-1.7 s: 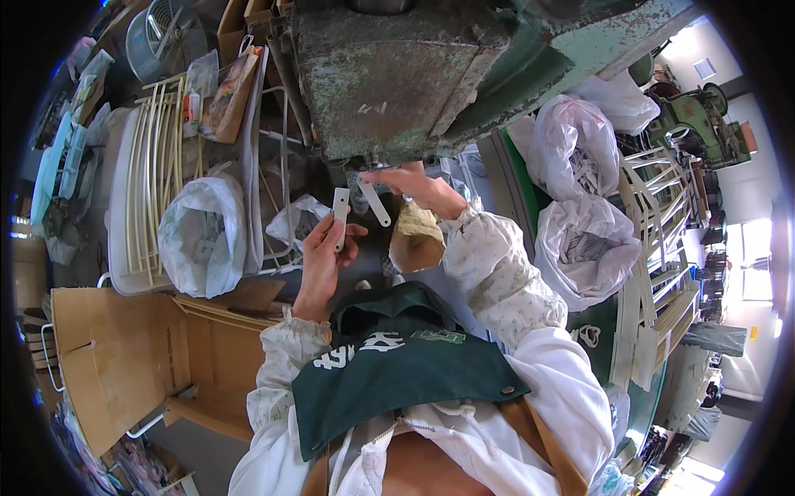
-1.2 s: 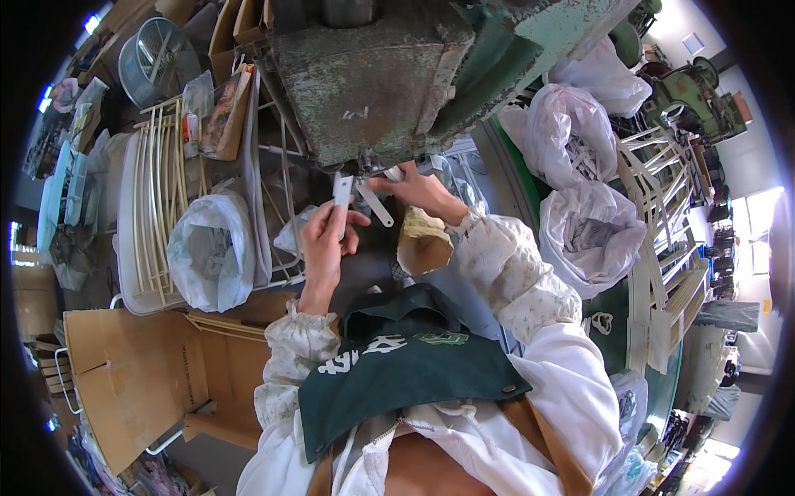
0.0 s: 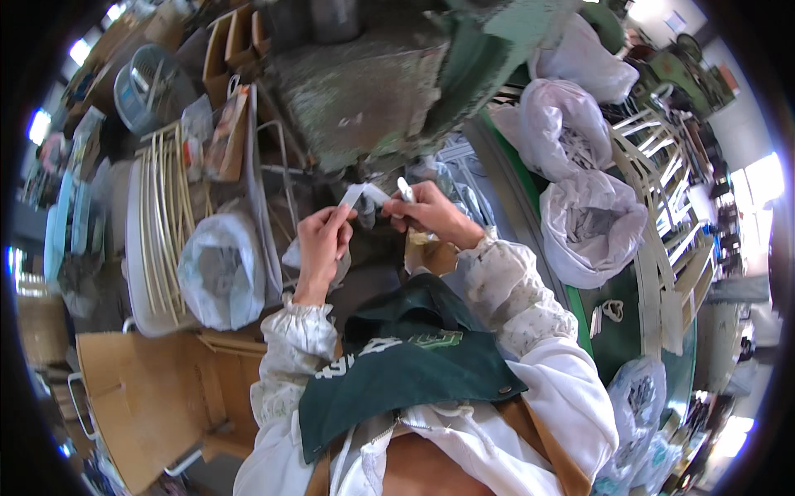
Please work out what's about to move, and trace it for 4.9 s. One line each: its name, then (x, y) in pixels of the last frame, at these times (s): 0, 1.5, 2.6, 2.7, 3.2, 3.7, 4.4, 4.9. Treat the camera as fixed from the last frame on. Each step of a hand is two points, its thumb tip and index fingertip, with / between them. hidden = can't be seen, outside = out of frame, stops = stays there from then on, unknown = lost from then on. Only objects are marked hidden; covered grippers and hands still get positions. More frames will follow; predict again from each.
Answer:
bunch of white metal strips: (406, 192) (402, 186) hidden hidden hidden hidden (441, 228) (403, 249)
bunch of white metal strips: hidden hidden hidden hidden (204, 278) (309, 252) (330, 251) (345, 255)
white metal strip: hidden hidden hidden hidden hidden (326, 242) (406, 244) (364, 239)
left hand: (345, 205)/(355, 216) (372, 199)/(380, 214) (242, 263)/(237, 269) (250, 274)/(244, 278) (212, 280)/(215, 287) (310, 264)/(315, 265) (344, 250)/(349, 233) (368, 246)/(375, 242)
right hand: (388, 204)/(394, 221) (389, 191)/(396, 190) (381, 191)/(379, 185) (387, 189)/(385, 184) (392, 178)/(387, 174) (372, 200)/(372, 198) (422, 242)/(425, 241) (382, 246)/(378, 252)

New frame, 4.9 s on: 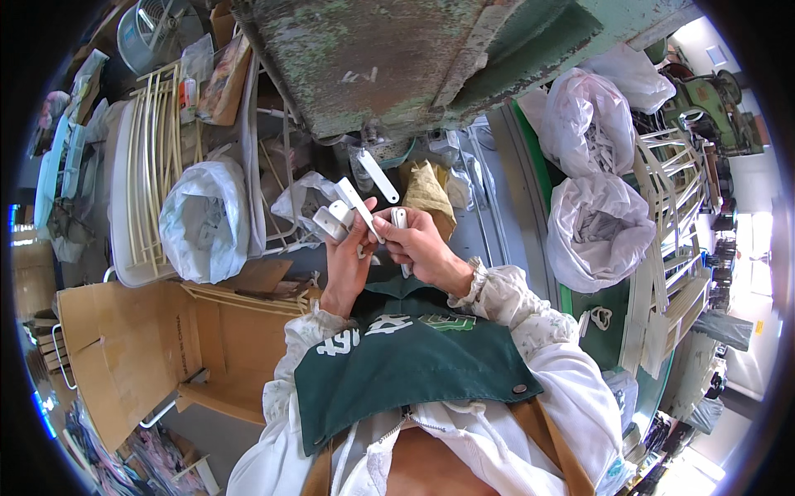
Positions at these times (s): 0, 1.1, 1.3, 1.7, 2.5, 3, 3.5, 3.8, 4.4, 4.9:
white metal strip: (378, 176) (378, 172) (380, 172) (381, 170) (457, 138) hidden hidden hidden hidden hidden
bunch of white metal strips: (400, 226) (404, 178) (409, 175) (410, 173) (394, 168) (383, 165) (384, 171) (377, 168) (381, 176) (422, 196)
bunch of white metal strips: (334, 221) (315, 172) (308, 175) (311, 174) (312, 200) (321, 190) (327, 182) (331, 172) (331, 167) (333, 199)
white metal strip: (358, 207) (354, 167) (353, 167) (352, 169) hidden hidden hidden hidden hidden hidden
left hand: (361, 215)/(369, 210) (345, 176)/(351, 179) (343, 179)/(346, 178) (344, 176)/(346, 178) (337, 201)/(344, 211) (350, 190)/(357, 196) (353, 183)/(361, 187) (364, 166)/(366, 166) (361, 157)/(359, 168) (322, 192)/(355, 188)
right hand: (377, 219)/(372, 224) (380, 185)/(387, 201) (386, 180)/(388, 193) (386, 180)/(389, 194) (464, 147)/(460, 134) (381, 168)/(380, 174) (379, 171)/(386, 187) (377, 171)/(388, 189) (373, 161)/(375, 188) (420, 201)/(420, 208)

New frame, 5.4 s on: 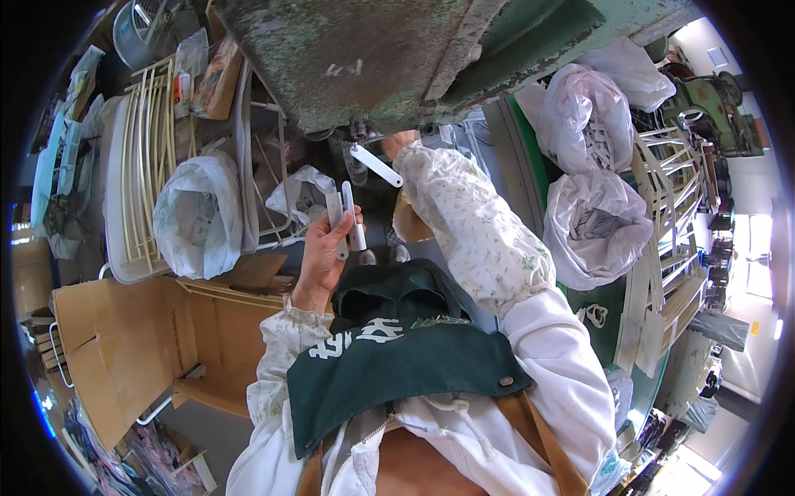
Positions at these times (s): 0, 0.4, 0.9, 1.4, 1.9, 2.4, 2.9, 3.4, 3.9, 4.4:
bunch of white metal strips: hidden hidden hidden (402, 169) (400, 154) (392, 170) (394, 168) (537, 140) (367, 165) (369, 169)
bunch of white metal strips: (347, 217) (322, 213) (335, 200) (317, 208) (310, 192) (303, 188) (303, 184) (281, 211) (316, 206) (333, 203)
white metal strip: (376, 165) (376, 165) (373, 168) (366, 168) (366, 168) (366, 172) (366, 173) (521, 106) hidden hidden
white metal strip: hidden hidden (345, 196) (358, 192) (336, 173) (342, 167) (337, 169) (499, 88) hidden hidden
left hand: (347, 214)/(358, 212) (325, 211)/(330, 206) (338, 195)/(343, 197) (344, 201)/(349, 196) (334, 186)/(339, 192) (334, 180)/(340, 182) (334, 175)/(337, 179) (297, 215)/(302, 208) (314, 199)/(335, 186) (324, 200)/(344, 185)
right hand: (380, 132)/(384, 119) (370, 139)/(373, 123) (356, 148)/(362, 153) (384, 196)/(388, 187) (385, 164)/(397, 163) (375, 184)/(380, 198) (374, 180)/(376, 193) (524, 118)/(518, 120) (375, 168)/(369, 182) (370, 134)/(379, 130)

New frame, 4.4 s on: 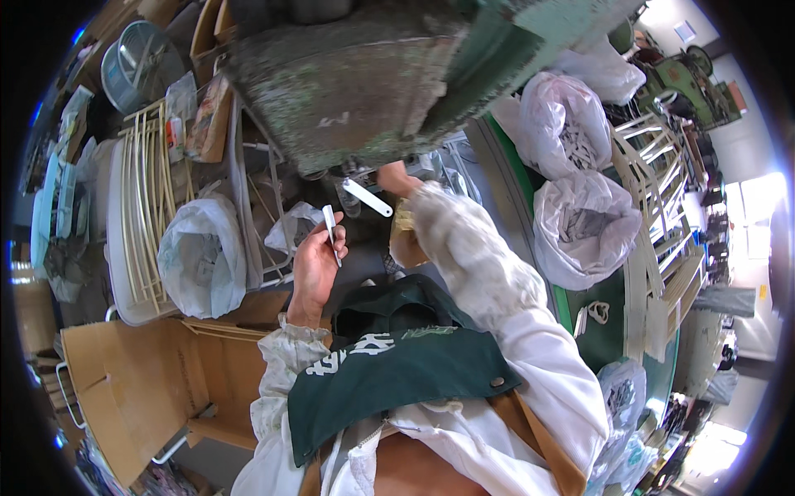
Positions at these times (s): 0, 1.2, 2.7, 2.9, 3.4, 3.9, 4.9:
bunch of white metal strips: (332, 234) (319, 239) (335, 200) (333, 202) (332, 199) hidden hidden
left hand: (323, 232)/(341, 216) (317, 239)/(326, 228) (327, 211)/(336, 217) (327, 211)/(334, 217) (312, 206)/(327, 212) (398, 221)/(408, 220) (372, 217)/(393, 226)
right hand: (361, 164)/(369, 159) (363, 173)/(360, 161) (364, 213)/(369, 222) (367, 212)/(370, 224) (379, 204)/(376, 216) (447, 178)/(437, 160) (380, 179)/(374, 179)

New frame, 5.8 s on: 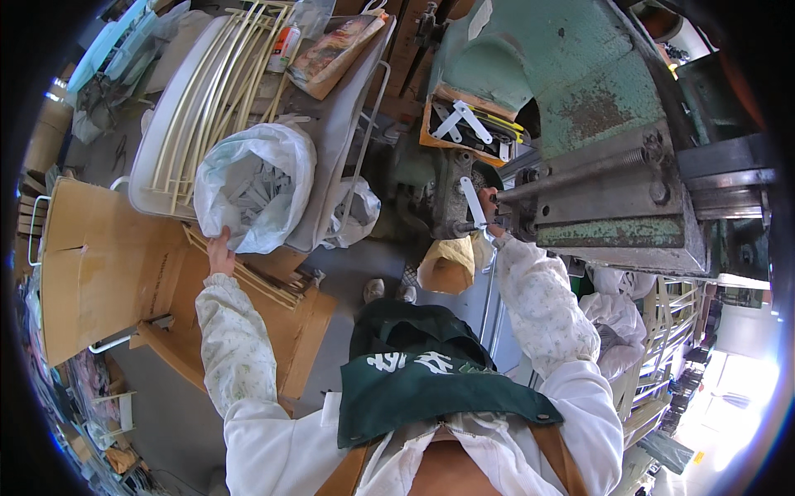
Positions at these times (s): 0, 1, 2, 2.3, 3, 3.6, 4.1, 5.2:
white metal strip: (472, 202) (472, 202) (467, 212) (463, 207) (481, 240) (480, 240) (480, 241) (600, 263)
bunch of white metal strips: hidden hidden (434, 256) (434, 259) (449, 242) (438, 236) (432, 236) (347, 261)
white metal strip: hidden hidden hidden hidden hidden (460, 228) (461, 226) (588, 239)
left hand: (225, 226)/(223, 223) (257, 175)/(248, 178) (446, 249)/(450, 252) (446, 249)/(451, 249) (464, 234)/(465, 230) (457, 235)/(453, 240) (453, 230)/(445, 243) (349, 254)/(365, 241)
right hand: (489, 198)/(495, 189) (492, 214)/(499, 206) (477, 215)/(484, 197) (486, 210)/(487, 192) (487, 250)/(488, 246) (483, 250)/(481, 253) (486, 258)/(482, 264) (596, 279)/(591, 281)

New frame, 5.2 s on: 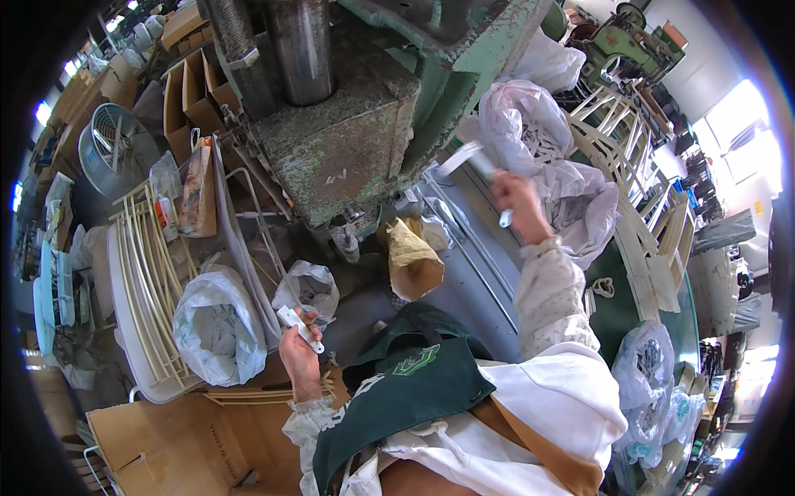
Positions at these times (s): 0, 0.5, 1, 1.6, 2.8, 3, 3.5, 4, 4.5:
bunch of white metal strips: (299, 329) (341, 276) (344, 273) (327, 279) (348, 244) (344, 247) (341, 244) (441, 165) hidden
white metal strip: (507, 217) (380, 237) (367, 241) (364, 230) (367, 238) (367, 239) (362, 235) (460, 180) hidden
left hand: (296, 323)/(301, 306) (340, 267)/(347, 262) (341, 264)/(344, 261) (326, 280)/(341, 278) (346, 247)/(358, 251) (343, 255)/(353, 264) (339, 254)/(350, 267) (321, 298)/(342, 296) (371, 303)/(381, 304)
right hand: (494, 179)/(493, 184) (372, 230)/(358, 220) (349, 229)/(350, 245) (351, 208)/(355, 202) (365, 236)/(374, 242) (372, 245)/(380, 254) (371, 240)/(377, 252) (460, 185)/(452, 195) (556, 214)/(564, 212)

